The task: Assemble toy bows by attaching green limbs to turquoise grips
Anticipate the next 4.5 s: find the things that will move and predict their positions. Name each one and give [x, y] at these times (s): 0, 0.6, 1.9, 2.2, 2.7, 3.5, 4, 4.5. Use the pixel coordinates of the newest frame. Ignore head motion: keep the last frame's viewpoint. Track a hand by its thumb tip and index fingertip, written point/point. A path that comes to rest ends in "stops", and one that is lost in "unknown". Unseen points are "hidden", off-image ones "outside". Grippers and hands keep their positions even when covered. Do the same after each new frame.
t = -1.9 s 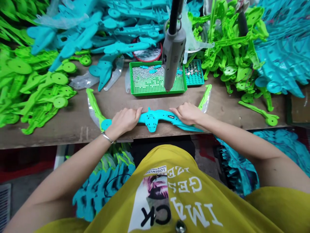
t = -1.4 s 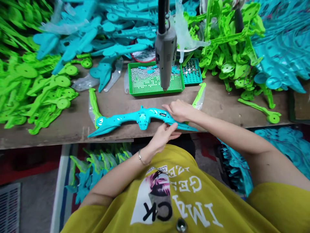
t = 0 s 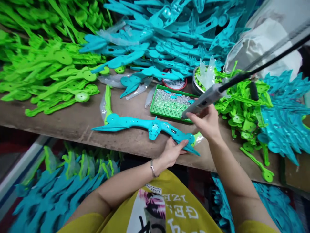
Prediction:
turquoise toy bow with green limbs: [155, 127] [155, 128] [155, 126] [155, 125] [155, 126] [154, 130] [166, 131] [167, 132]
gray electric screwdriver: [204, 101] [207, 98] [254, 160] [244, 160] [233, 148] [198, 98] [181, 91] [179, 90]
left hand: [191, 139]/[185, 138] [190, 139]/[184, 137] [192, 140]/[182, 135] [192, 140]/[182, 135] [191, 140]/[182, 135] [108, 121]/[106, 120] [115, 129]/[116, 129] [114, 129]/[120, 132]
right hand: [187, 112]/[193, 101] [186, 98]/[186, 94] [212, 152]/[212, 144] [205, 153]/[207, 147] [199, 158]/[197, 150] [176, 100]/[180, 96] [162, 93]/[166, 96] [161, 94]/[165, 91]

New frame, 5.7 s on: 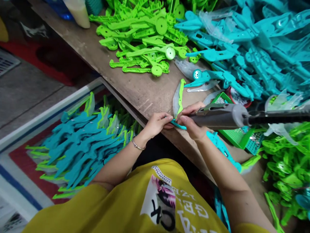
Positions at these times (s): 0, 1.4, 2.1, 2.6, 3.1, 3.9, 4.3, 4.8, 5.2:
turquoise toy bow with green limbs: [209, 135] [218, 142] [218, 142] [209, 139] [208, 138] [210, 139] [209, 141] stops
gray electric screwdriver: [218, 117] [295, 148] outside outside outside [294, 131] [293, 130] [289, 128] outside
left hand: [176, 118]/[173, 121] [233, 114]/[233, 115] [235, 114]/[236, 116] [227, 150]/[229, 154] [228, 154]/[225, 154] [225, 161]/[231, 156] [224, 164]/[229, 156] [221, 165]/[229, 158] [221, 165]/[229, 158]
right hand: [178, 117]/[179, 114] [263, 143]/[268, 135] [300, 155]/[304, 148] [304, 160]/[298, 150] [294, 144]/[291, 136] [267, 122]/[264, 122] [267, 120]/[263, 121] [263, 119]/[262, 120] [289, 132]/[285, 130]

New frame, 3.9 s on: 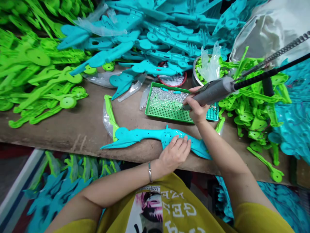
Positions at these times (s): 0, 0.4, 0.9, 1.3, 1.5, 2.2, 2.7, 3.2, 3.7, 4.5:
gray electric screwdriver: [212, 93] [210, 92] [207, 93] [231, 96] [240, 129] [225, 130] [221, 124] [211, 97] [208, 96] [215, 131]
left hand: [187, 150]/[191, 141] [187, 153]/[191, 141] [188, 155]/[193, 143] [188, 154]/[193, 143] [188, 155]/[193, 143] [188, 154]/[194, 143] [189, 154]/[194, 143] [188, 155]/[196, 144] stops
right hand: [187, 98]/[190, 97] [185, 96]/[188, 97] [183, 97]/[187, 96] [196, 103]/[199, 99] [199, 131]/[203, 121] [191, 135]/[194, 128] [188, 134]/[188, 124] [186, 100]/[188, 95] [184, 99]/[187, 95] [182, 138]/[186, 132]

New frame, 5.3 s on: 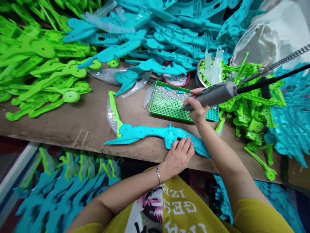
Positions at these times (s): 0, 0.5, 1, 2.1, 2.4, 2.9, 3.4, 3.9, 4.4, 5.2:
gray electric screwdriver: [213, 96] [228, 95] [290, 153] [245, 104] [220, 94] [219, 93] [254, 100] [244, 137] [231, 132] [217, 97]
left hand: [190, 152]/[193, 144] [190, 152]/[193, 143] [190, 152]/[195, 143] [191, 152]/[194, 143] [191, 152]/[194, 143] [190, 152]/[193, 143] [191, 152]/[193, 144] [191, 152]/[193, 144] [191, 153]/[194, 144] [172, 145]/[165, 126]
right hand: [190, 98]/[192, 94] [197, 99]/[198, 95] [239, 144]/[244, 137] [212, 105]/[213, 100] [197, 96]/[199, 97] [195, 95]/[198, 96] [214, 105]/[216, 100] [210, 137]/[212, 131] [203, 142]/[202, 131] [189, 99]/[194, 92]

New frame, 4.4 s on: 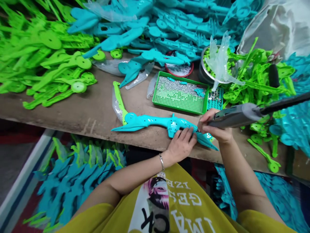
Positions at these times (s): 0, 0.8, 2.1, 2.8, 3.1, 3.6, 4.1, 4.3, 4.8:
gray electric screwdriver: [232, 117] [221, 82] [214, 100] [213, 79] [208, 79] [237, 98] [220, 129] [215, 122] [213, 82]
left hand: [192, 143]/[196, 134] [174, 134]/[167, 115] [180, 137]/[171, 118] stops
right hand: [205, 128]/[204, 118] [191, 85]/[197, 79] [181, 109]/[185, 103] [187, 83]/[191, 82] [184, 84]/[188, 80] [196, 106]/[200, 96] [186, 131]/[190, 125] [182, 129]/[187, 126] [187, 84]/[190, 80]

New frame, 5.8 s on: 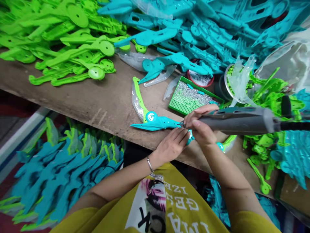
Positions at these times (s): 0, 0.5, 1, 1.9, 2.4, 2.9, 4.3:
gray electric screwdriver: [232, 121] [219, 113] [209, 116] [216, 90] [231, 110] [195, 111] [233, 91]
right hand: [195, 121]/[200, 111] [185, 119]/[189, 108] [176, 122]/[180, 117] [191, 90]/[193, 88] [191, 110]/[195, 101] [162, 117]/[167, 115] [194, 91]/[198, 86]

